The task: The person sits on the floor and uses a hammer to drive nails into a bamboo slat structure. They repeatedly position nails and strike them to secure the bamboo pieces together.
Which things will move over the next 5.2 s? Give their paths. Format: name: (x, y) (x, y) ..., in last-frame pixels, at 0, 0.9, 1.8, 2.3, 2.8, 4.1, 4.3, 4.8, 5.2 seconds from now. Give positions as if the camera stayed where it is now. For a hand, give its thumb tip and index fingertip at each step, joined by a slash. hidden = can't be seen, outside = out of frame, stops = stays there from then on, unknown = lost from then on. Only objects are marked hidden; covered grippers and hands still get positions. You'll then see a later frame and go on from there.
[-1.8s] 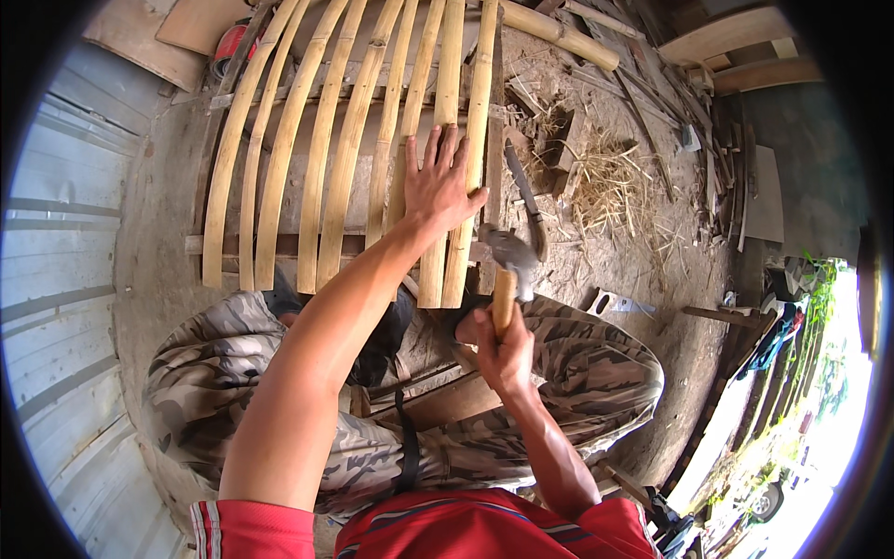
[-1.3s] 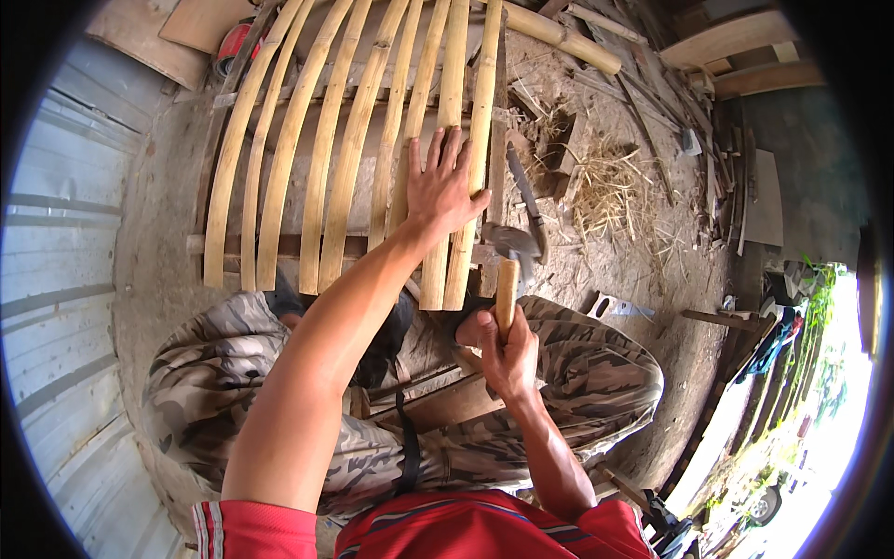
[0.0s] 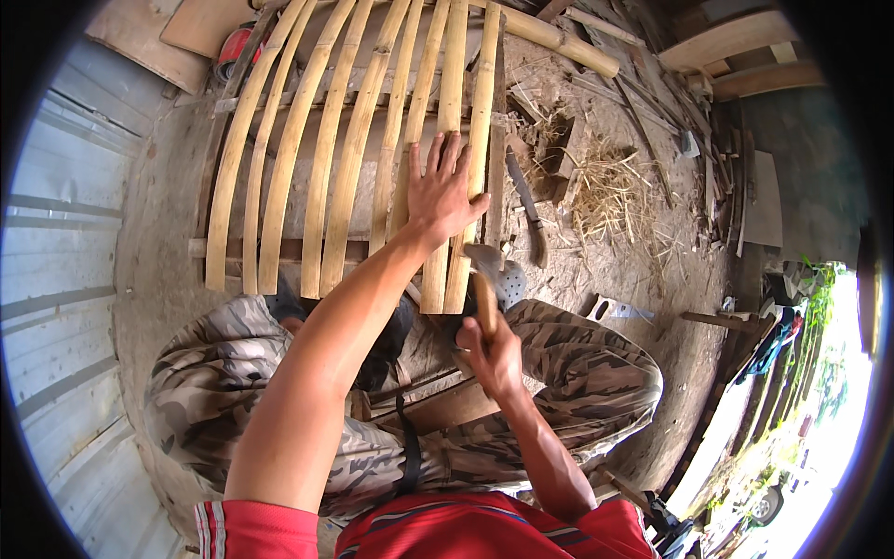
claw hammer with wooden handle: (485, 298) (483, 289) (480, 296) (478, 295) (497, 306) (497, 312) (476, 300) (467, 292) (523, 283)
right hand: (468, 319)/(479, 329) (483, 312)/(483, 334) (473, 320)/(477, 339) (475, 317)/(478, 333) (483, 322)/(481, 332) (486, 327)/(478, 336) (476, 319)/(475, 338) (466, 309)/(468, 329) (517, 301)/(515, 328)

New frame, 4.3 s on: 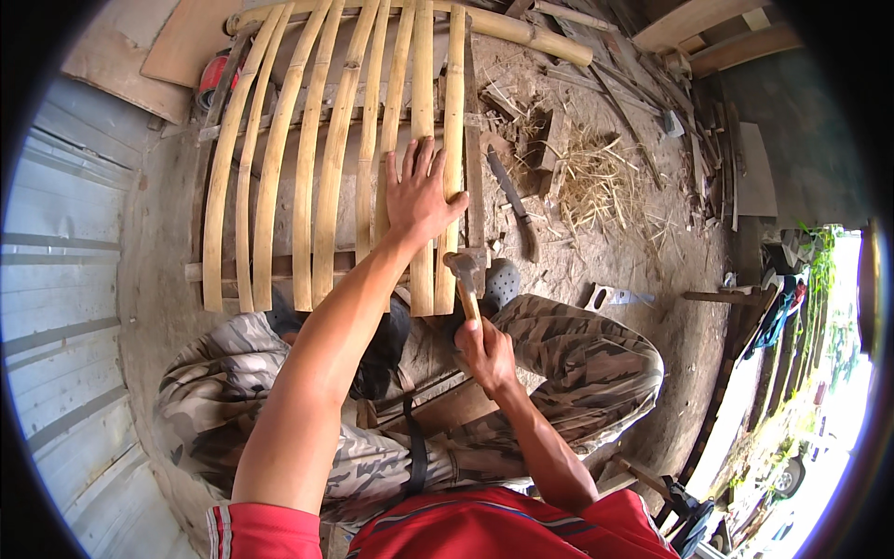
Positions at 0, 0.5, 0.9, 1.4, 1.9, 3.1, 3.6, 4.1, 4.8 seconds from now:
claw hammer with wooden handle: (468, 299) (460, 293) (512, 278) (457, 221) (444, 230) (536, 204) (523, 206) (508, 206) (502, 209)
left hand: (465, 196)/(441, 148) (455, 183)/(439, 145) (443, 245)/(441, 197) (428, 350)/(435, 305) (366, 341)/(365, 335) (375, 330)/(376, 331) (372, 327)/(369, 327) (368, 330)/(368, 326) (366, 347)/(369, 343)
right hand: (470, 318)/(472, 337) (459, 309)/(464, 329) (507, 296)/(509, 324) (445, 258)/(473, 256) (445, 271)/(470, 252) (497, 230)/(514, 243) (488, 234)/(505, 247) (474, 231)/(490, 246) (471, 244)/(487, 254)

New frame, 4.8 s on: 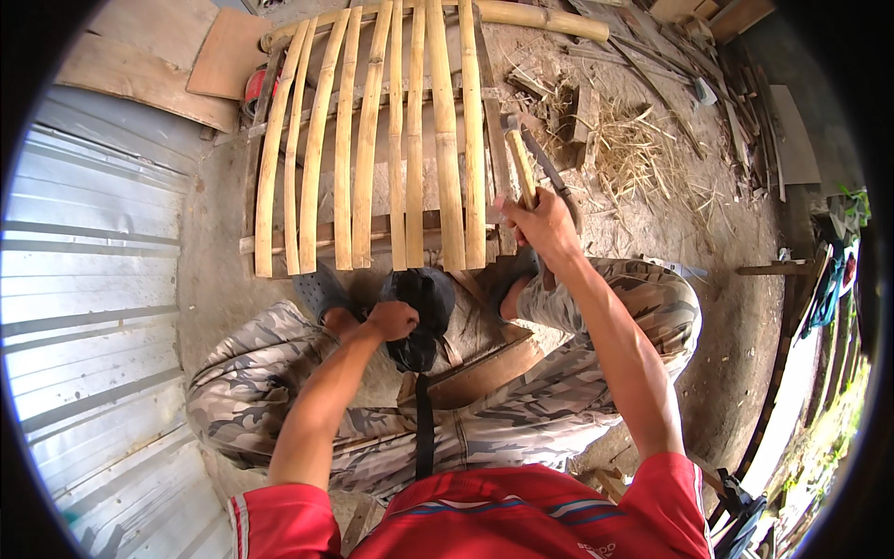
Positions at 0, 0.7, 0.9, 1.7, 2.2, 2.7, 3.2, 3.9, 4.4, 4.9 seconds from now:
claw hammer with wooden handle: (522, 169) (508, 195) (517, 201) (494, 228) (489, 240) (494, 238) (491, 239) (491, 237) (496, 244) (500, 249)
left hand: (413, 324)/(416, 321) (448, 220)/(444, 216) (447, 217)/(443, 213) (445, 220)/(445, 215) (450, 223)/(449, 219) (451, 224)/(451, 219) (450, 225)/(451, 221) (463, 162)/(445, 133) (471, 166)/(452, 127) (469, 165)/(452, 126)
right hand: (496, 204)/(515, 214) (497, 223)/(515, 238) (503, 226)/(521, 244) (485, 259)/(504, 278) (483, 270)/(498, 278) (480, 271)/(498, 277) (482, 269)/(501, 280) (484, 268)/(503, 277) (482, 275)/(493, 280) (479, 276)/(497, 285)

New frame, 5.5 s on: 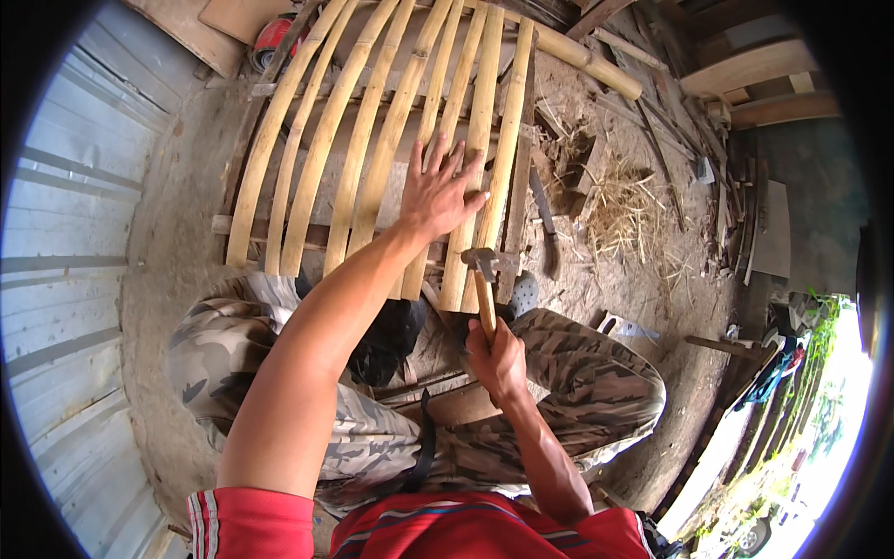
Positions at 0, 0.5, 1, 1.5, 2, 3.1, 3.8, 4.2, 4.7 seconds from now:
claw hammer with wooden handle: (483, 296) (503, 286) (524, 304) (511, 322) (479, 291) (476, 290) (473, 297) (488, 271) (481, 220)
right hand: (474, 325)/(483, 336) (482, 314)/(485, 328) (487, 317)/(490, 332) (483, 323)/(480, 334) (469, 321)/(473, 336) (470, 322)/(476, 333) (469, 324)/(474, 336) (490, 315)/(498, 316) (491, 250)/(505, 251)

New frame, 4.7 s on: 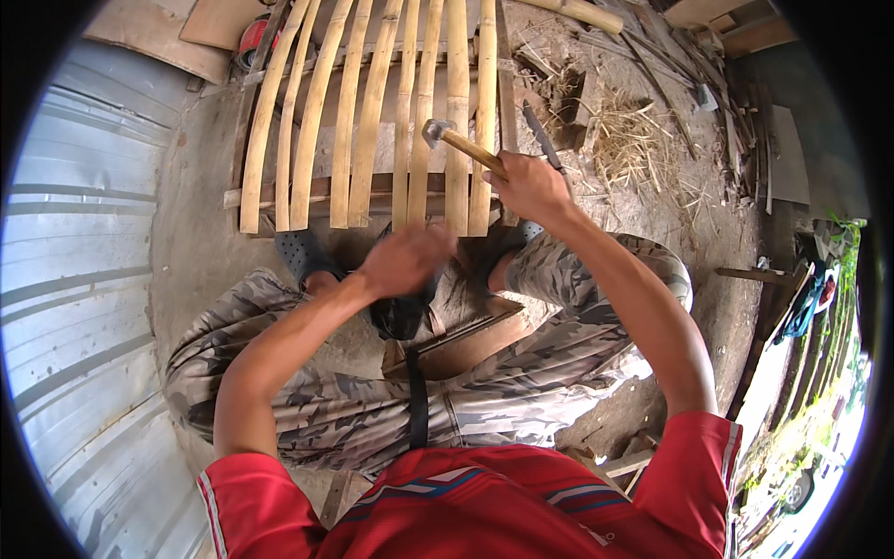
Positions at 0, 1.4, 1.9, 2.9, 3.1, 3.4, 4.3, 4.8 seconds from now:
claw hammer with wooden handle: (471, 150) (441, 166) (441, 164) (443, 164) (448, 165) (451, 162) (473, 248) (453, 277)
small metal nail: hidden hidden (402, 276) (394, 270) (398, 268) (396, 253) (385, 181) (403, 176)
left hand: (430, 271)/(443, 252) (409, 280)/(406, 275) (401, 272)/(400, 271) (395, 273)/(393, 267) (400, 271)/(397, 267) (398, 279)/(401, 278) (392, 181)/(390, 176) (404, 180)/(403, 168)
right hand: (485, 175)/(501, 176) (467, 185)/(471, 169) (463, 181)/(471, 167) (463, 183)/(474, 171) (466, 182)/(477, 172) (466, 181)/(478, 176) (490, 269)/(516, 257) (471, 294)/(492, 276)

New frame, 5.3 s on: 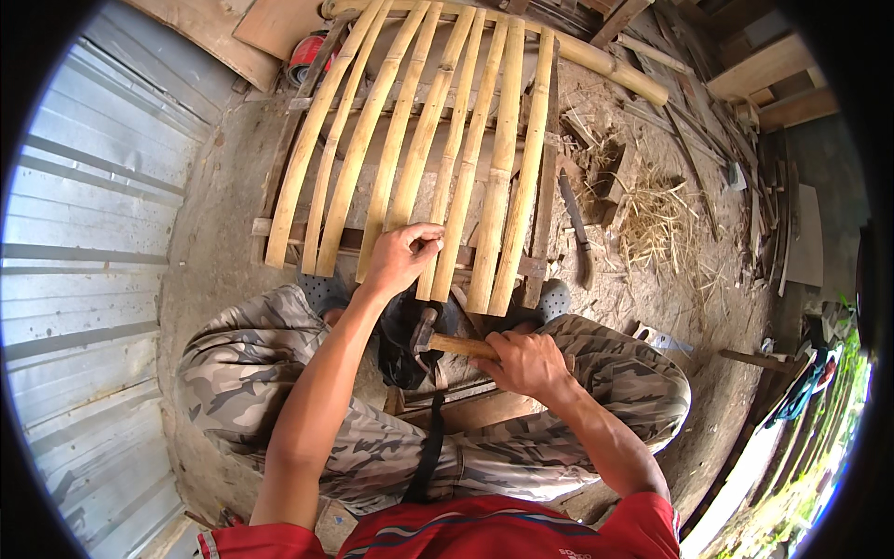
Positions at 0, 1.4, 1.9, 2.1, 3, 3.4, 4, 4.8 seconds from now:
claw hammer with wooden handle: (460, 345) (536, 258) (520, 259) (503, 268) (483, 276) (488, 276) (498, 260) (497, 273)
left hand: (442, 243)/(441, 230) (446, 249)/(449, 232) (446, 249)/(448, 231) (447, 250)/(448, 232) (444, 253)/(446, 232) (444, 253)/(447, 222) (444, 253)/(447, 245) (445, 256)/(449, 248)
right hand: (478, 361)/(499, 344) (538, 290)/(553, 311) (521, 287)/(526, 312) (504, 294)/(515, 315) (484, 301)/(495, 317) (485, 300)/(498, 317) (499, 288)/(511, 310) (492, 299)/(502, 318)

